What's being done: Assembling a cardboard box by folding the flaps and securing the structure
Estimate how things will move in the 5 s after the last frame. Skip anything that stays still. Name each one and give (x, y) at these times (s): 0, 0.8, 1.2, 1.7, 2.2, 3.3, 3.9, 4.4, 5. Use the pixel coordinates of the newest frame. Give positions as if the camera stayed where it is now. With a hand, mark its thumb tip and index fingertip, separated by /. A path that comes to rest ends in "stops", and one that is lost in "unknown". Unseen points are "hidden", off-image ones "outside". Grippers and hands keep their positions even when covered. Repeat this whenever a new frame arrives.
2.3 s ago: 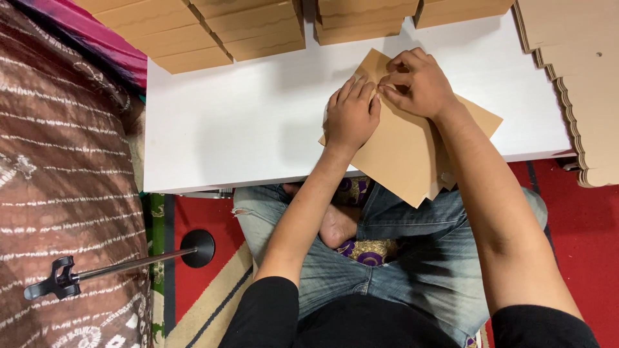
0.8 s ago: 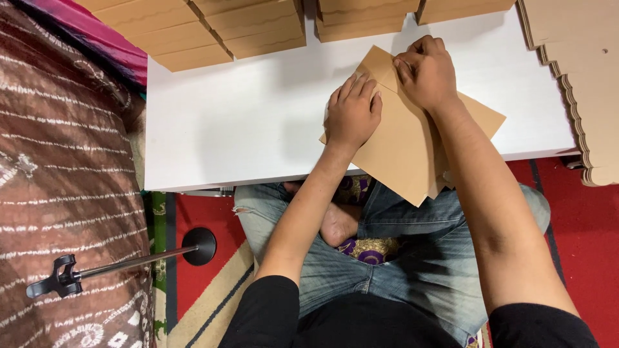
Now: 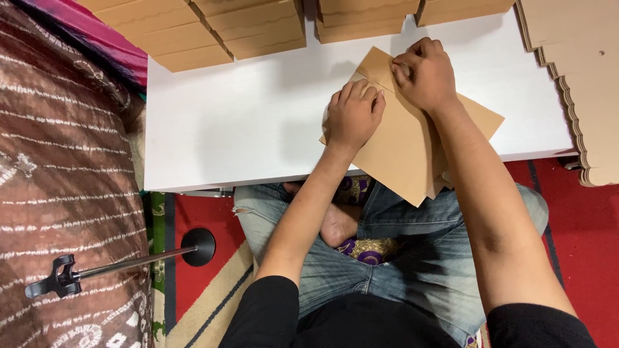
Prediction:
left hand: (378, 93)/(373, 96) (357, 126)/(349, 130) (336, 152)/(331, 156) (345, 149)/(335, 150) (375, 114)/(372, 96) (337, 143)/(335, 140) (334, 148)/(333, 145) (369, 109)/(367, 106) (374, 102)/(375, 91)
right hand: (395, 65)/(395, 59) (391, 65)/(393, 61) (394, 66)/(393, 60) (396, 68)/(393, 65) (392, 68)/(392, 65) (394, 67)/(400, 70) (394, 67)/(401, 70) (395, 67)/(397, 67) (396, 68)/(395, 64)

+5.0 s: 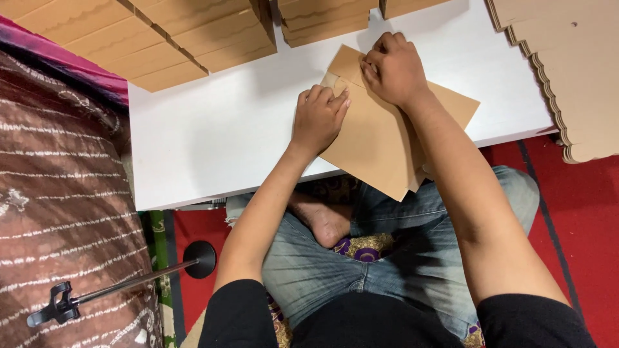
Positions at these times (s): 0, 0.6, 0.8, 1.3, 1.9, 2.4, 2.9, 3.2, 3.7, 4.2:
left hand: (347, 102)/(347, 90) (314, 150)/(314, 146) (306, 158)/(306, 154) (325, 144)/(323, 136) (356, 104)/(353, 86) (344, 118)/(343, 102) (324, 159)/(318, 139) (328, 159)/(320, 138) (358, 117)/(345, 93) (351, 117)/(351, 86)

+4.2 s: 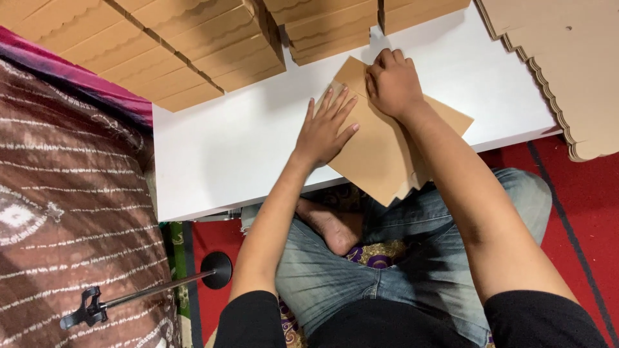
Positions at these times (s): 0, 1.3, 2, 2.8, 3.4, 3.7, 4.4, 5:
flat brown cardboard box blank: (383, 132) (332, 136) stops
left hand: (357, 125)/(356, 97) (334, 81)/(337, 66) (334, 80)/(337, 68) stops
right hand: (368, 76)/(371, 71) (350, 93)/(350, 67) (360, 120)/(363, 103) (385, 176)/(387, 160) (364, 126)/(366, 110) (354, 95)/(360, 86) (346, 88)/(348, 69) (373, 145)/(374, 130)

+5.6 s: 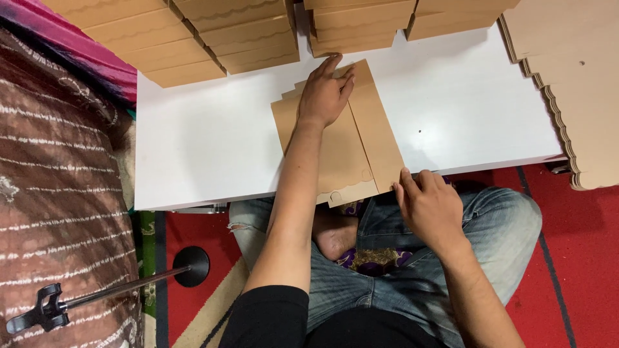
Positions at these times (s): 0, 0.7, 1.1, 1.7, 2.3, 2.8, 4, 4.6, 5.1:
right hand: (396, 185)/(404, 170) (375, 116)/(379, 106) (367, 90)/(368, 75) (384, 133)/(386, 115) (401, 180)/(403, 161) (384, 144)/(391, 131) (378, 110)/(378, 97) (390, 147)/(398, 141) (394, 170)/(400, 157)

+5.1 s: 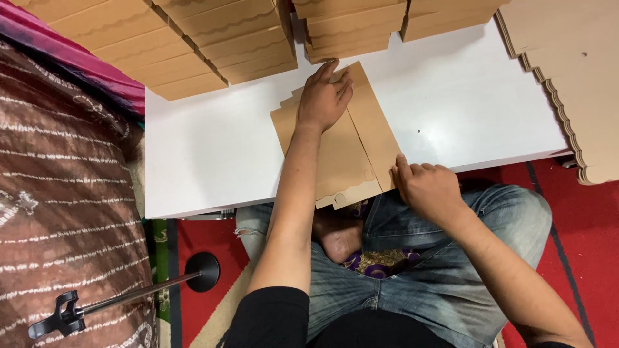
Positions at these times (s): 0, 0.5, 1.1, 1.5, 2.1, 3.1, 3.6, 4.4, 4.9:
right hand: (395, 170)/(400, 157) (372, 115)/(382, 115) (375, 104)/(371, 80) (386, 149)/(386, 127) (407, 186)/(393, 162) (377, 103)/(377, 100) (394, 132)/(382, 108) (406, 188)/(396, 167) (362, 106)/(371, 97)

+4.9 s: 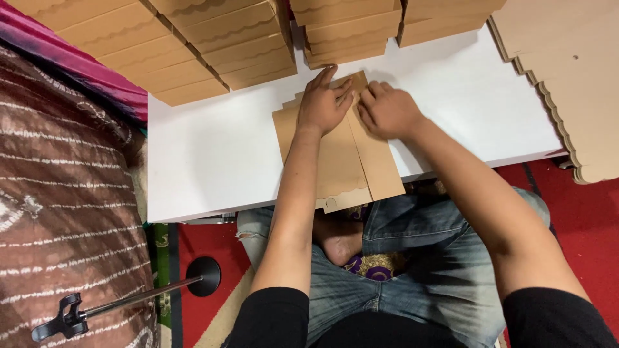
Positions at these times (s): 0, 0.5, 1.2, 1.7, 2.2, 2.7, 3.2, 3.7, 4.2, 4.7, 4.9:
flat brown cardboard box blank: (339, 143) (335, 145) (334, 143) (324, 144) (329, 145) (349, 148) (362, 147) (383, 153) stops
left hand: (352, 94)/(352, 83) (351, 98)/(350, 81) (369, 175)/(363, 161) (304, 175)/(294, 161) (310, 174)/(300, 162) (342, 158)/(313, 153) (344, 165)/(327, 156) (365, 163)/(349, 149) (363, 168)/(352, 145) (358, 165)/(343, 143) (358, 142)/(344, 118)
right hand: (360, 109)/(369, 101) (357, 95)/(361, 85) (356, 94)/(357, 84) (357, 94)/(353, 85) (354, 111)/(355, 100) (361, 95)/(375, 96) (368, 98)/(377, 94) (360, 141)/(343, 122) (352, 132)/(342, 112) (356, 118)/(352, 94) (359, 117)/(356, 92)

